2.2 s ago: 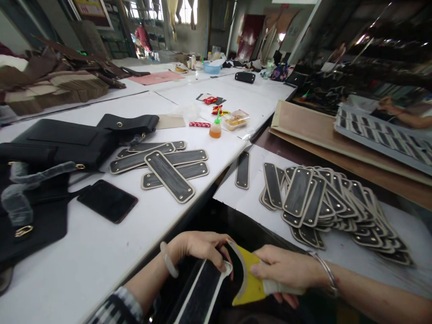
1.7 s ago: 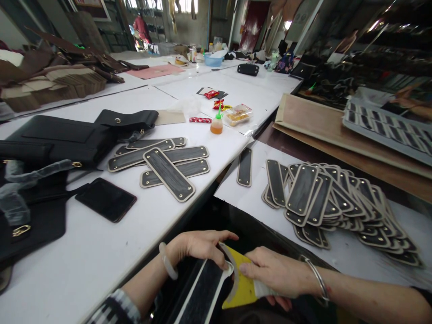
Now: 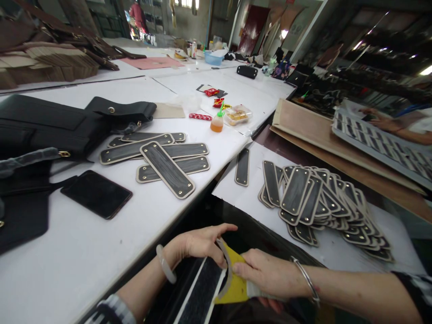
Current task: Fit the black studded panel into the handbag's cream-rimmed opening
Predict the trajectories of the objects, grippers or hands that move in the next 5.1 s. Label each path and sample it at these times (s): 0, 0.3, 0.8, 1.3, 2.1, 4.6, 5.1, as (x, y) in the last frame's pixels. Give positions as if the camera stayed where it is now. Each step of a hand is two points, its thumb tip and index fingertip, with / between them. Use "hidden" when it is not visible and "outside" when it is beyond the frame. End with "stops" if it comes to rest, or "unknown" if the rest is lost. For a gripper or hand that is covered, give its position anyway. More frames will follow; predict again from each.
black handbag with cream-rimmed base: (200, 295) (197, 297) (194, 307) outside outside outside outside
yellow curved scraper tool: (236, 281) (234, 280) (225, 286) (216, 293) (241, 249) (234, 225) (223, 244)
left hand: (226, 273)/(238, 231) (227, 276)/(238, 229) (217, 262)/(229, 217) (234, 268)/(229, 254) (223, 262)/(225, 249) (215, 263)/(216, 248) (210, 263)/(186, 230)
right hand: (237, 268)/(241, 287) (236, 267)/(242, 287) (228, 268)/(237, 296) (219, 276)/(221, 316) (232, 251)/(221, 251) (223, 225)/(243, 241) (208, 231)/(217, 230)

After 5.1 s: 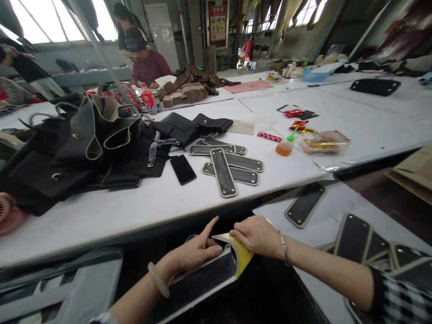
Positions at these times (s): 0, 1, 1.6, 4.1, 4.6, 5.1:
black handbag with cream-rimmed base: (196, 286) (199, 284) (190, 297) (202, 276) (212, 276) (197, 282)
yellow curved scraper tool: (241, 251) (240, 255) (237, 272) (233, 232) (238, 234) (222, 241)
left hand: (223, 249)/(217, 220) (225, 249)/(234, 235) (225, 248)/(232, 256) (138, 277)/(157, 272) unknown
right hand: (232, 230)/(241, 238) (226, 233)/(237, 238) (226, 244)/(236, 251) (224, 243)/(224, 242) (229, 239)/(228, 237) (221, 254)/(216, 226)

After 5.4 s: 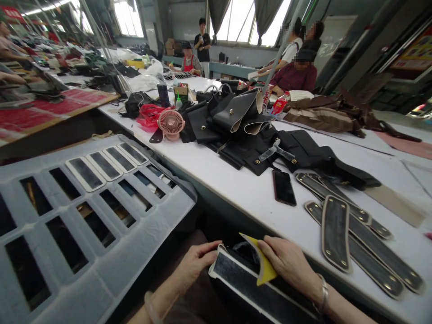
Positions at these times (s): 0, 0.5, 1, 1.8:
black handbag with cream-rimmed base: (260, 293) (252, 280) (246, 275) (249, 278)
yellow curved scraper tool: (266, 265) (224, 241) (225, 243) (229, 252)
left hand: (218, 253)/(223, 244) (215, 249)/(205, 224) (217, 250)/(219, 253) (217, 251)/(214, 262)
right hand: (259, 241)/(267, 257) (205, 231)/(219, 229) (206, 237)/(218, 232) (209, 237)/(222, 238)

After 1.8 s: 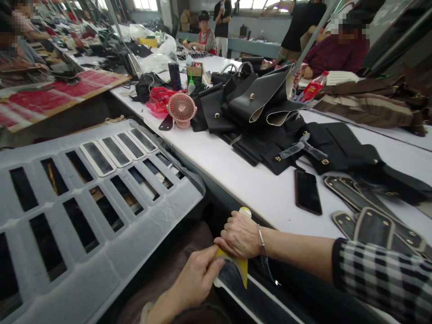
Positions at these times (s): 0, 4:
black handbag with cream-rimmed base: (260, 299) (270, 306)
yellow curved scraper tool: (238, 259) (219, 294)
left hand: (224, 259)/(220, 270) (226, 223)/(234, 227)
right hand: (216, 240)/(230, 242) (223, 280)/(200, 269)

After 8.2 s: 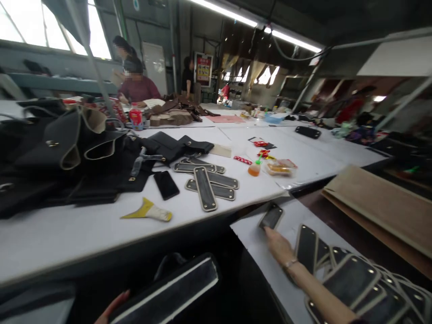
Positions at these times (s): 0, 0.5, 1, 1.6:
black studded panel: (271, 217) (240, 248) (176, 314) (173, 302)

